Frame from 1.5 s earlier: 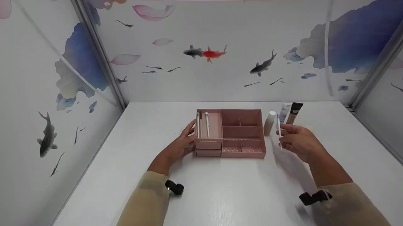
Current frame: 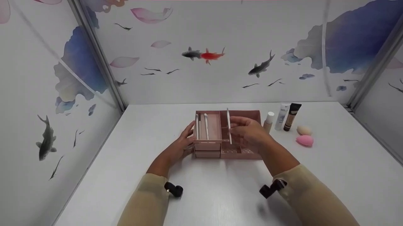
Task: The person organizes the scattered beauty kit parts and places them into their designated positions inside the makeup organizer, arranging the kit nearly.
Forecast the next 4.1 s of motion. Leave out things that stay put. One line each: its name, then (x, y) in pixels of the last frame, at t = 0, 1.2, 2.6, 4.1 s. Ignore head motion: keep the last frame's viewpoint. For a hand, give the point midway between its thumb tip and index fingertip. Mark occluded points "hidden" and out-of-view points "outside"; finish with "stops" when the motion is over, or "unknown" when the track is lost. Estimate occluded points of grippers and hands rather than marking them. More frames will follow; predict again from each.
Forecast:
thin white makeup brush: (229, 126) (209, 127) stops
right hand: (231, 125) (223, 118) (270, 125) (313, 135)

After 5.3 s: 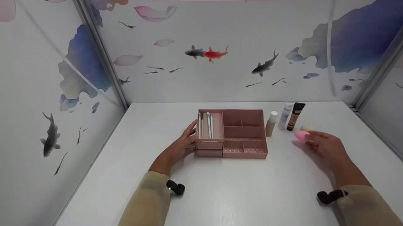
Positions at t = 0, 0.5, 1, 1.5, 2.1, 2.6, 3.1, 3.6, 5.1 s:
pink makeup sponge: (302, 136) (285, 132) (261, 133) (241, 131) (236, 143) (235, 147) stops
right hand: (307, 133) (290, 131) (266, 130) (247, 130) (241, 142) (241, 146) (240, 147) (257, 129) (316, 124)

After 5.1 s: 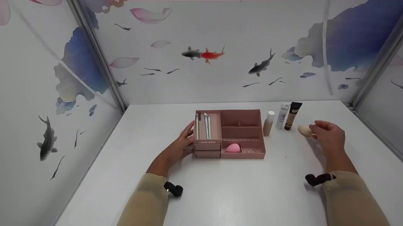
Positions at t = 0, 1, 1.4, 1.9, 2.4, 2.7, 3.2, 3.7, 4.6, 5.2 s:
beige makeup sponge: (304, 130) (306, 129) (305, 127) (296, 124) (274, 125) (266, 127) (257, 128) (256, 137) (251, 147) (253, 149)
right hand: (313, 123) (312, 126) (311, 126) (299, 124) (279, 124) (271, 126) (263, 129) (261, 138) (257, 149) (257, 146)

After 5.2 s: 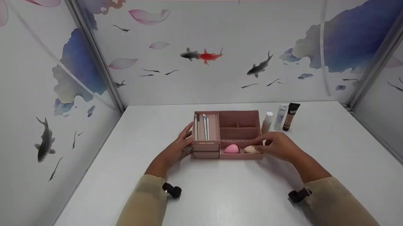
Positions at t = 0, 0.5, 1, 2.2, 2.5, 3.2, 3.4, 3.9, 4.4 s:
black and tan cosmetic tube: (290, 117) (290, 117) (290, 117) (290, 117) (291, 117) (293, 120) (292, 122) (284, 122) (267, 117)
right hand: (256, 147) (265, 133) (283, 121) (296, 107) (299, 107) (301, 109) (300, 110) (291, 109) (274, 104)

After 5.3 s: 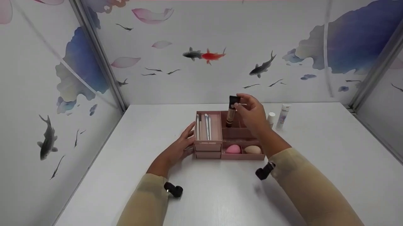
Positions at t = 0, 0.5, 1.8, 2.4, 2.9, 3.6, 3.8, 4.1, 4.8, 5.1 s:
black and tan cosmetic tube: (232, 112) (228, 112) (224, 117) stops
right hand: (238, 101) (233, 101) (233, 109) (250, 108) (272, 113) (290, 111) (294, 109) (294, 108) (289, 105) (289, 106)

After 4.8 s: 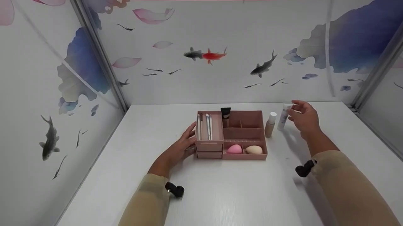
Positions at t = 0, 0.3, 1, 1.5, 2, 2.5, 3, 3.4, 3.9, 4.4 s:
white cosmetic tube: (285, 116) (284, 116) (286, 118) (283, 117) (274, 111) (258, 109) (244, 110) (239, 116) stops
right hand: (291, 105) (291, 106) (293, 106) (291, 104) (282, 97) (266, 95) (251, 98) (244, 107) (242, 113) (244, 111)

